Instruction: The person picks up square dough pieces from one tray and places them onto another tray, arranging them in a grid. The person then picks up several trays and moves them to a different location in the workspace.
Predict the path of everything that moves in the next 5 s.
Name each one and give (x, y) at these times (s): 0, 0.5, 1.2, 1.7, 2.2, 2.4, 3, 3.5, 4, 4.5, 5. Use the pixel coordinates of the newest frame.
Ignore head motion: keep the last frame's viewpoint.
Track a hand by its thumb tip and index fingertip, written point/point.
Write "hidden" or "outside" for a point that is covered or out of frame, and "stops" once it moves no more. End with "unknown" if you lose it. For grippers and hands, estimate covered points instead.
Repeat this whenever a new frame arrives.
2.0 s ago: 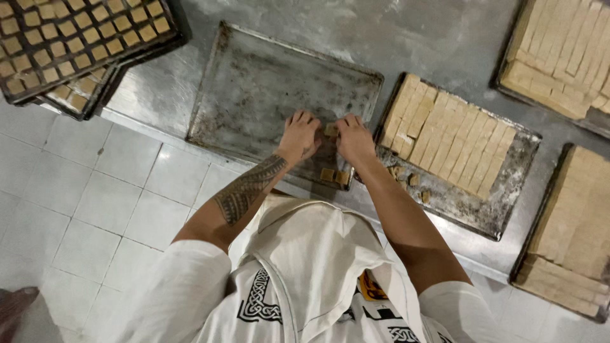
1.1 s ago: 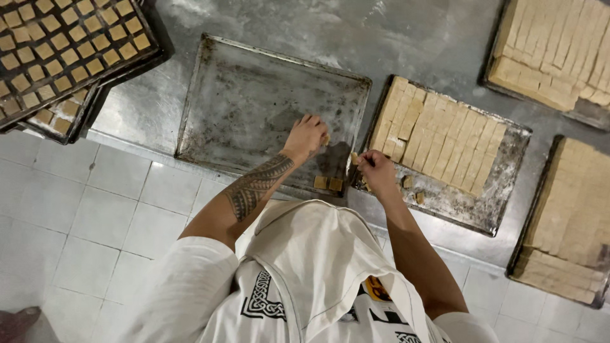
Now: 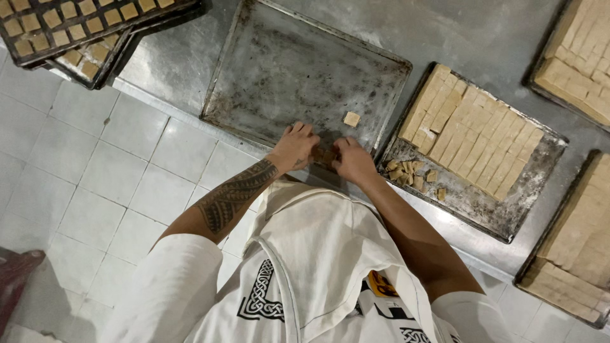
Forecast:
square dough piece: hidden (338, 120) (349, 136) (348, 145) stops
square dough piece: hidden (349, 119) (371, 152) (368, 149) (365, 153) stops
stack of dough squares: hidden hidden hidden hidden hidden hidden (496, 200) (485, 185) stops
left hand: (304, 155)/(314, 144) (336, 128)/(338, 115) (335, 137)/(343, 128) (341, 152)/(350, 136) (338, 147)/(349, 136) (340, 149)/(351, 132) (329, 115)/(324, 114) (352, 145)/(352, 123) (366, 142)/(368, 128) (364, 146)/(366, 136) (365, 151)/(366, 143)
right hand: (333, 165)/(337, 147) (361, 130)/(357, 117) (370, 152)/(376, 152) (370, 158)/(376, 145) (364, 160)/(369, 146) (403, 151)/(410, 145) (498, 200)/(506, 202) (493, 178)/(493, 181) (487, 183)/(484, 186) (490, 181)/(490, 185) (487, 183)/(492, 187)

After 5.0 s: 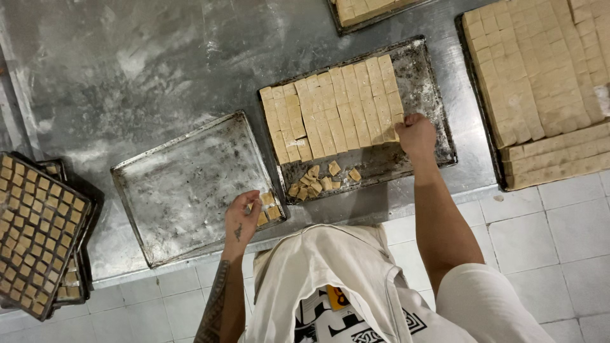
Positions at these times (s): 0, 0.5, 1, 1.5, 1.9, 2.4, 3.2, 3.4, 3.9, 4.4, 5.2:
stack of dough squares: (398, 131) (402, 131) (388, 132) (233, 172) (245, 169) (229, 176) (232, 175) (232, 175) (234, 151) stops
square dough piece: hidden hidden hidden hidden hidden hidden hidden hidden hidden (220, 153) (248, 190)
square dough piece: hidden hidden hidden hidden hidden hidden hidden hidden hidden (232, 145) (263, 182)
left hand: (258, 201)/(258, 194) (260, 199)/(260, 191) (234, 199)/(233, 194) (214, 182)/(213, 170) (236, 175)/(239, 163) (225, 188)/(220, 186) (234, 216)/(231, 197) (232, 200)/(221, 177) (231, 161)/(228, 144) (225, 153)/(224, 156) (255, 196)/(250, 179)
right hand: (397, 125)/(407, 124) (400, 129)/(404, 122) (384, 131)/(392, 126) (243, 176)/(241, 168) (253, 167)/(248, 155) (245, 177)/(244, 174) (255, 209)/(246, 190) (251, 187)/(244, 164) (249, 155)/(239, 140) (236, 142)/(237, 141) (269, 187)/(263, 173)

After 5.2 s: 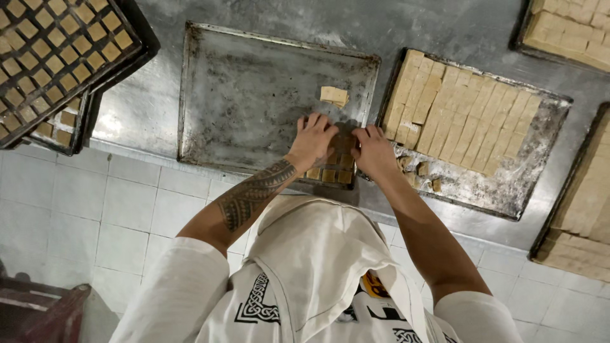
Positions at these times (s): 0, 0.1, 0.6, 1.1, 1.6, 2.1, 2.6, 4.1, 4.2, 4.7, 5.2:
square dough piece: hidden hidden hidden (317, 86) (304, 137) stops
square dough piece: hidden hidden hidden (352, 100) (319, 137) stops
left hand: (330, 151)/(335, 132) (328, 143)/(331, 122) (323, 98)/(325, 92) (317, 85)/(314, 85) (299, 137)/(301, 122) (312, 122)/(313, 105) (320, 103)/(325, 91) (337, 131)/(341, 115) (337, 131)/(342, 116) (329, 113)/(336, 91) (324, 86)/(331, 80)
right hand: (352, 152)/(355, 134) (353, 141)/(357, 126) (348, 96)/(348, 91) (354, 101)/(355, 99) (327, 136)/(327, 122) (343, 115)/(347, 107) (347, 100)/(348, 92) (359, 136)/(362, 117) (361, 134)/(362, 117) (352, 122)/(357, 109) (351, 95)/(354, 84)

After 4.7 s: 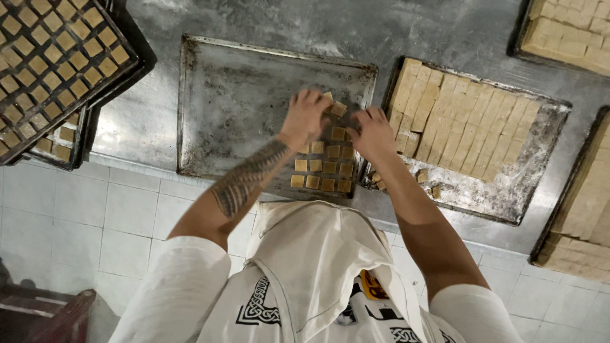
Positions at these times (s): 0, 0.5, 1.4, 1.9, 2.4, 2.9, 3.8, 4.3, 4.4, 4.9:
square dough piece: hidden hidden (324, 99) (307, 127) stops
square dough piece: hidden hidden (351, 97) (326, 127) (322, 130) stops
square dough piece: hidden hidden (329, 104) (329, 104) (329, 104) (329, 104) (339, 112) stops
square dough piece: hidden hidden (345, 102) (345, 102) (345, 102) (347, 102) (356, 114) stops
left hand: (327, 123)/(334, 102) (321, 96)/(328, 90) (323, 100)/(323, 93) (301, 126)/(312, 120) (303, 134)/(307, 116) (321, 115)/(324, 98) (331, 121)/(337, 101) (325, 122)/(319, 102) (309, 123)/(303, 107) (290, 117)/(283, 120)
right hand: (350, 132)/(354, 119) (349, 104)/(352, 94) (352, 105)/(353, 92) (329, 134)/(329, 120) (328, 137)/(327, 118) (350, 108)/(356, 95) (358, 126)/(362, 108) (393, 134)/(400, 125) (410, 158)/(418, 151) (466, 199)/(473, 197)

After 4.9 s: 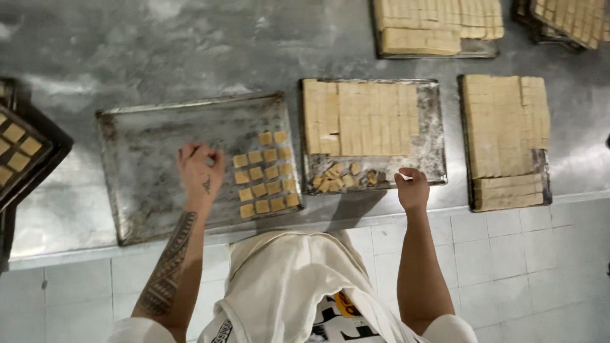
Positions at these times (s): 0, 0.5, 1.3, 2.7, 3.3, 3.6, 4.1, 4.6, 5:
stack of dough squares: hidden (406, 137) (408, 128) (193, 185) (202, 176) (194, 181) stops
left hand: (219, 153)/(213, 157) (265, 164)/(243, 141) (258, 203)/(245, 193) (158, 165)/(149, 150) (188, 186)/(190, 174) (181, 180)/(177, 177) (208, 222)/(205, 207) (209, 222)/(202, 203) (210, 225)/(210, 209)
right hand: (397, 175)/(402, 172) (406, 131)/(414, 129) (404, 122)/(410, 122) (201, 187)/(188, 177) (214, 172)/(201, 162) (210, 172)/(201, 167) (228, 214)/(220, 205) (241, 209)/(234, 195) (237, 216)/(225, 204)

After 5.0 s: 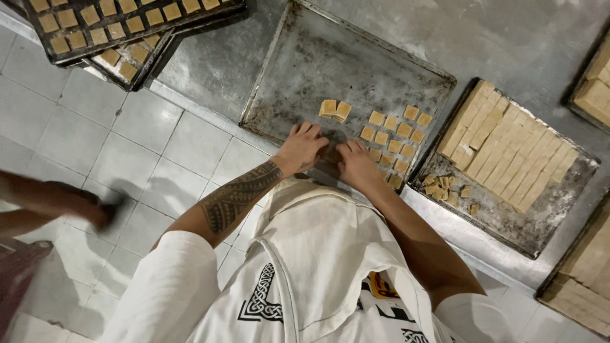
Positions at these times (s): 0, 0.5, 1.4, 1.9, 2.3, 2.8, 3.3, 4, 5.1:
stack of dough squares: (335, 110) (335, 110) (335, 110) (335, 110) (337, 102) (338, 92) stops
square dough piece: hidden hidden hidden hidden hidden hidden (325, 83) (338, 123) (336, 125)
square dough piece: hidden hidden hidden hidden hidden hidden (352, 89) (353, 126) (350, 129)
left hand: (316, 158)/(324, 144) (325, 137)/(330, 116) (331, 135)/(337, 130) (324, 136)/(333, 123) (321, 106)/(334, 86) (329, 92)/(326, 91) (327, 80)/(326, 80) (331, 126)/(340, 114) (315, 64)/(316, 68)
right hand: (340, 165)/(338, 149) (348, 136)/(351, 121) (352, 145)/(353, 136) (350, 147)/(351, 127) (348, 120)/(345, 96) (348, 94)/(348, 89) (348, 90)/(351, 86) (358, 131)/(358, 114) (362, 87)/(362, 90)

